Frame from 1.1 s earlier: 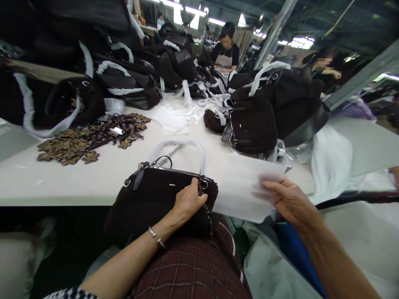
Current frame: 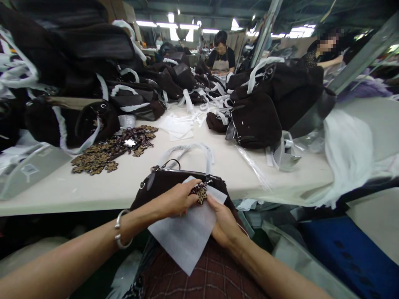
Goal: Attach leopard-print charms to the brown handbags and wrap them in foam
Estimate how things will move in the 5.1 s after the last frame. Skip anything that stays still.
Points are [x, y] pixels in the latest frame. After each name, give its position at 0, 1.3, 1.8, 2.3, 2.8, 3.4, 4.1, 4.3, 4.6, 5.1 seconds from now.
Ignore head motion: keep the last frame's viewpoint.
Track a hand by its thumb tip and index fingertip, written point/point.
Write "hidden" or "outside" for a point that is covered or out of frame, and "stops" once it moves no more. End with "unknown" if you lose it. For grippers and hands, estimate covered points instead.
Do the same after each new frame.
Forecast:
leopard-print charm with tassel: [199, 194] [204, 200] [199, 209] [193, 219] [186, 231] [185, 227] [184, 224] [183, 231] hidden hidden
white foam sheet: [188, 226] [198, 218] [204, 222] [207, 224] [198, 221] [196, 218] [194, 218] [195, 219] [197, 218] [198, 221]
left hand: [197, 196]/[202, 182] [195, 198]/[196, 195] [202, 204]/[204, 190] [202, 207]/[210, 196] [205, 193]/[204, 201] [210, 193]/[207, 197] [208, 195]/[206, 198] [206, 198]/[205, 197] [207, 197]/[206, 195] [213, 205]/[206, 191]
right hand: [206, 194]/[201, 191] [212, 193]/[208, 190] [205, 192]/[205, 191] [209, 189]/[207, 193] [208, 186]/[205, 192] [207, 193]/[203, 198] [214, 200]/[206, 201] [212, 194]/[206, 198] [206, 190]/[206, 187] [206, 190]/[207, 187]

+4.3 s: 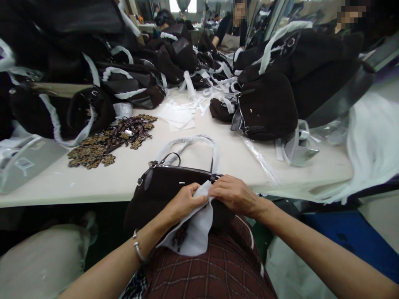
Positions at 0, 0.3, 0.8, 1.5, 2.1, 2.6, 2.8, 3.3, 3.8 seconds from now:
white foam sheet: [195, 221] [196, 221] [197, 223] [192, 210] [201, 199] [200, 202] [195, 205] [190, 213] [191, 216]
piece of clear tape: hidden hidden hidden hidden hidden [313, 158] [290, 164] [205, 187] [206, 189]
left hand: [208, 198]/[206, 196] [208, 197]/[207, 194] [215, 205]/[207, 189] [209, 190]/[208, 192] [212, 188]/[208, 194] [211, 188]/[207, 193] [211, 189]/[206, 193] [209, 189]/[204, 194] [204, 190]/[204, 194]
right hand: [214, 195]/[208, 198] [208, 189]/[207, 186] [207, 189]/[209, 185] [307, 139]/[305, 138] [315, 140]/[312, 144] [323, 147]/[318, 150] unknown

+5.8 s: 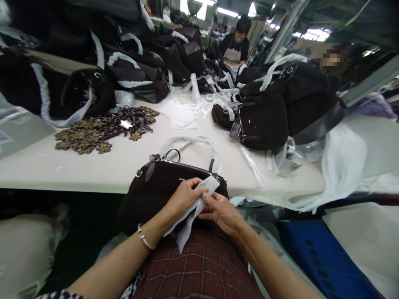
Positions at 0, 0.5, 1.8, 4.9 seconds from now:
white foam sheet: [192, 211] [187, 204] [176, 206] hidden
left hand: [209, 186]/[207, 188] [189, 205]/[188, 208] [176, 221]/[168, 219] unknown
right hand: [206, 193]/[200, 193] [199, 190]/[195, 195] [184, 205]/[188, 197] unknown

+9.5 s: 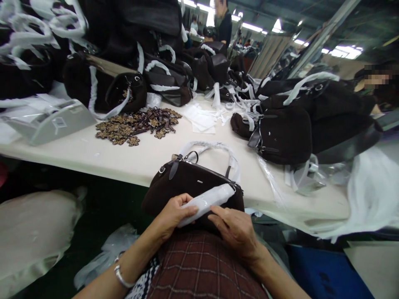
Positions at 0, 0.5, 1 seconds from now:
white foam sheet: [207, 202] [201, 211] [196, 204]
left hand: [201, 208]/[194, 208] [202, 215]/[198, 215] [196, 209]/[196, 204]
right hand: [212, 219]/[208, 211] [203, 225]/[198, 201] [203, 210]/[204, 202]

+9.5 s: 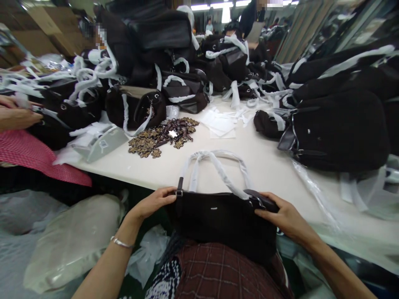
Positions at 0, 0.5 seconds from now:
dark brown handbag with white-wrapped handles: [219, 221] [164, 180]
left hand: [178, 197]/[182, 193] [126, 138]/[113, 108]
right hand: [257, 209]/[255, 196] [229, 147]/[230, 136]

